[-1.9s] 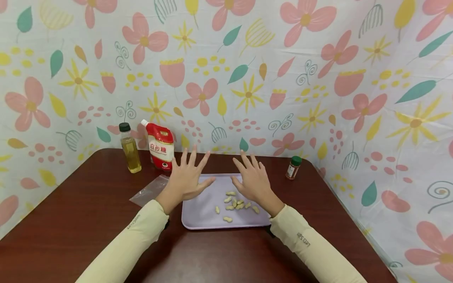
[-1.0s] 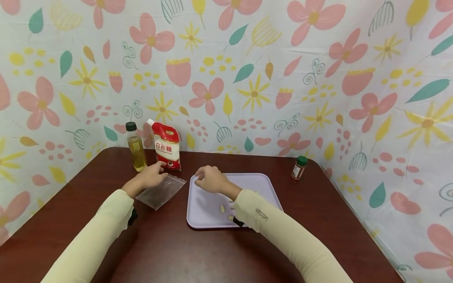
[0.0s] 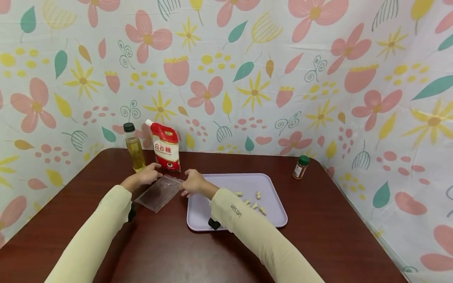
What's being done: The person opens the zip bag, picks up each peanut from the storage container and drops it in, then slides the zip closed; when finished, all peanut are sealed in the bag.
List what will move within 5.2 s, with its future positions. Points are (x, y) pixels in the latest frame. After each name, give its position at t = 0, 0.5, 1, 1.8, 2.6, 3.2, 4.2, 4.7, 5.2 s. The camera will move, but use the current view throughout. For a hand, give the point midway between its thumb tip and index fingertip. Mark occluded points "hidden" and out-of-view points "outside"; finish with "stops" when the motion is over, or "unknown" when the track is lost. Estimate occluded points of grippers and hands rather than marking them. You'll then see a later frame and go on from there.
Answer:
clear plastic zip bag: (159, 193) (158, 200) (167, 205) (208, 215) (254, 234) (252, 234) (250, 221) (245, 221) (247, 217)
left hand: (167, 171) (169, 176) (173, 176) (198, 183) (230, 191) (237, 191) (237, 192) (243, 196) (241, 196)
right hand: (190, 180) (189, 185) (193, 183) (223, 190) (247, 196) (249, 202) (246, 195) stops

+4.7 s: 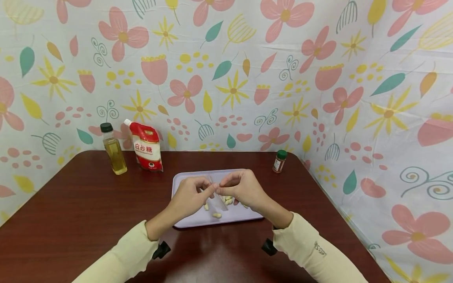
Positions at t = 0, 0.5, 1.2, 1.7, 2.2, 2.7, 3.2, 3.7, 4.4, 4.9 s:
clear plastic zip bag: (215, 202) (217, 202) (216, 202) (215, 202) (215, 201) (215, 194) (217, 192) (219, 193) (215, 192) (207, 188)
left hand: (224, 190) (222, 190) (220, 194) (215, 192) (218, 193) (227, 184) (233, 186) (236, 187) (229, 185) (220, 181)
right hand: (225, 190) (225, 187) (223, 191) (227, 188) (223, 188) (222, 186) (223, 186) (224, 193) (218, 187) (231, 183)

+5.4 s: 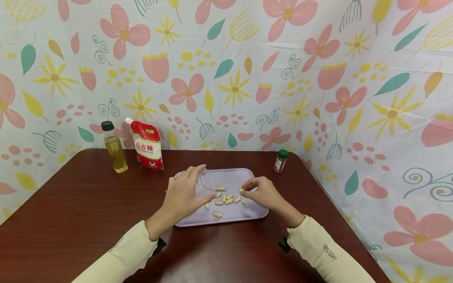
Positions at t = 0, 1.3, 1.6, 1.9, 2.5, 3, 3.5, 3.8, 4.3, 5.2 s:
peanut in shell: (245, 204) (243, 202) (244, 199) (241, 196) (230, 183) (214, 181) hidden hidden hidden hidden
right hand: (248, 191) (253, 204) (252, 201) (250, 197) (237, 186) (224, 184) (226, 182) (231, 186) (229, 201) (225, 215)

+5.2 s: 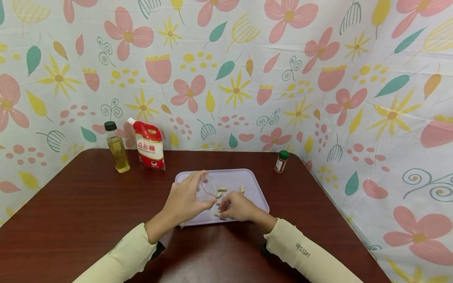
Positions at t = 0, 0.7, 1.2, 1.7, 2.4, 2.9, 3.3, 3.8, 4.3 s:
peanut in shell: (218, 215) (218, 212) (222, 197) (222, 184) (210, 183) hidden hidden hidden hidden
right hand: (226, 215) (227, 214) (231, 199) (230, 187) (219, 186) (221, 184) (224, 183) (219, 191) (216, 200)

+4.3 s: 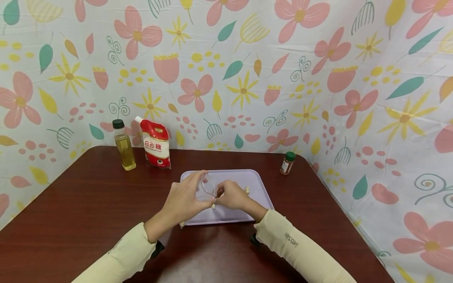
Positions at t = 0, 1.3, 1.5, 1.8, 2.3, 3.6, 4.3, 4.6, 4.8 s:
peanut in shell: (213, 206) (212, 205) (212, 205) (217, 196) (225, 182) hidden hidden hidden hidden
right hand: (222, 201) (222, 207) (222, 206) (225, 197) (231, 183) (230, 187) (229, 201) (229, 204) (229, 205)

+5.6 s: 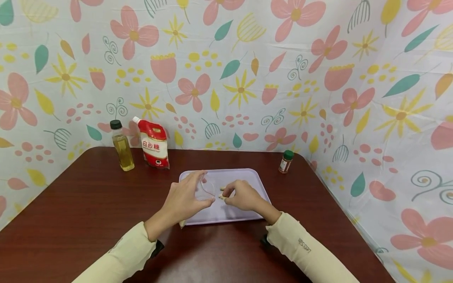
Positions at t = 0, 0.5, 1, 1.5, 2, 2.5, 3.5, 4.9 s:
peanut in shell: (222, 197) (226, 183) (217, 182) hidden hidden hidden hidden hidden
peanut in shell: (234, 201) (234, 201) (234, 201) (234, 201) (234, 201) (234, 201) (234, 200) (226, 188)
right hand: (231, 199) (233, 185) (225, 185) (225, 185) (231, 186) (238, 191) (242, 201) (235, 190)

